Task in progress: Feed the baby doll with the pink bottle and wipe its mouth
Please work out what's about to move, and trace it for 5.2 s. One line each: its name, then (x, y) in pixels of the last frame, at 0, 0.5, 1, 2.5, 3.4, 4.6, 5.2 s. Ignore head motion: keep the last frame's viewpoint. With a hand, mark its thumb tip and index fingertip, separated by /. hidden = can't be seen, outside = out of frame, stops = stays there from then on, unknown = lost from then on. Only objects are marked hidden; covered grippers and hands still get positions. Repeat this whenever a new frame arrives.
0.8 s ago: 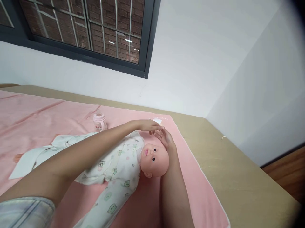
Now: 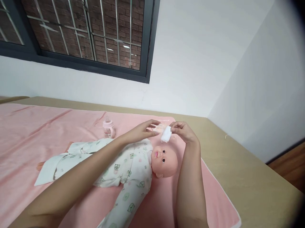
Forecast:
white wipe: (166, 134) (154, 147) (146, 144) (150, 158) (149, 154) (153, 150) (154, 151)
left hand: (159, 133)/(160, 124) (152, 151)/(152, 145) (145, 148)/(145, 148) (149, 157)/(144, 157) (147, 153)/(147, 154) (151, 148)/(157, 150) (151, 149)/(158, 150)
right hand: (170, 131)/(171, 129) (160, 141)/(161, 138) (154, 138)/(155, 136) (161, 140)/(162, 136) (162, 138)/(162, 135) stops

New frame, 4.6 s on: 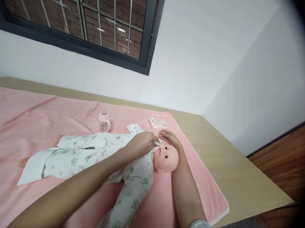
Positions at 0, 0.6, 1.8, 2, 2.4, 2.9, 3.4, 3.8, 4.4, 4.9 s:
left hand: (154, 144)/(159, 146) (155, 145)/(161, 147) (155, 145)/(157, 150) (153, 146)/(154, 152) (155, 151)/(157, 155) (156, 152)/(158, 154) (155, 150)/(157, 152) (155, 148)/(156, 150) (156, 146)/(157, 147) (156, 144)/(159, 145)

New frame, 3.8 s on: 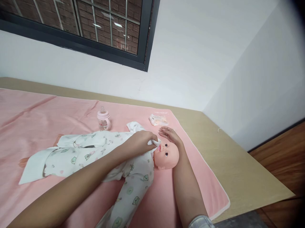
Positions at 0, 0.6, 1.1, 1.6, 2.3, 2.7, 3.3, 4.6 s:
white wipe: (155, 144) (155, 141) (156, 141) (157, 144) (158, 145) (157, 144) (142, 121) (167, 121)
left hand: (154, 145)/(156, 147) (156, 143)/(157, 144) (156, 141)/(158, 142) (155, 143)/(157, 149) (157, 143)/(161, 147) (156, 143)/(159, 147) (144, 123)/(147, 123) (95, 104)/(91, 99)
right hand: (163, 129)/(163, 128) (163, 129)/(162, 128) (163, 129)/(162, 128) (163, 129)/(163, 128) (163, 129)/(162, 128) (163, 129)/(163, 128) (166, 125)/(164, 124) (170, 122)/(168, 118)

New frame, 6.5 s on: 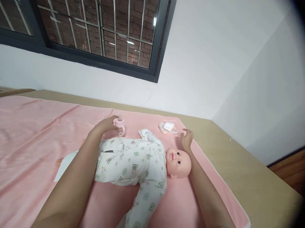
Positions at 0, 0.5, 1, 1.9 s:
pink baby bottle: (120, 126) (121, 127) (121, 122) (164, 131)
clear bottle cap: (183, 133) (182, 138) (181, 137) (171, 125)
left hand: (119, 130)/(120, 119) (121, 130)/(119, 122) (122, 124)/(121, 116) (161, 138)/(164, 119)
right hand: (183, 135)/(182, 130) (179, 141)/(186, 134) (178, 138)/(184, 133) (162, 136)/(171, 117)

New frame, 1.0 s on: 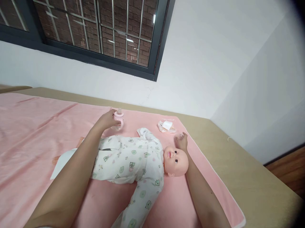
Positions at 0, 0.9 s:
pink baby bottle: (118, 120) (161, 129)
clear bottle cap: (179, 136) (169, 124)
left hand: (119, 123)/(119, 114) (159, 136)/(161, 117)
right hand: (176, 137)/(182, 132) (159, 135)/(168, 115)

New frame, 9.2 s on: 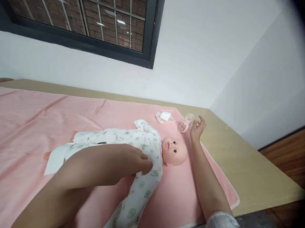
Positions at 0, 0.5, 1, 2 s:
pink baby bottle: (185, 125) (186, 124) (186, 124) (154, 122)
clear bottle cap: (190, 118) (191, 118) (193, 118) (165, 114)

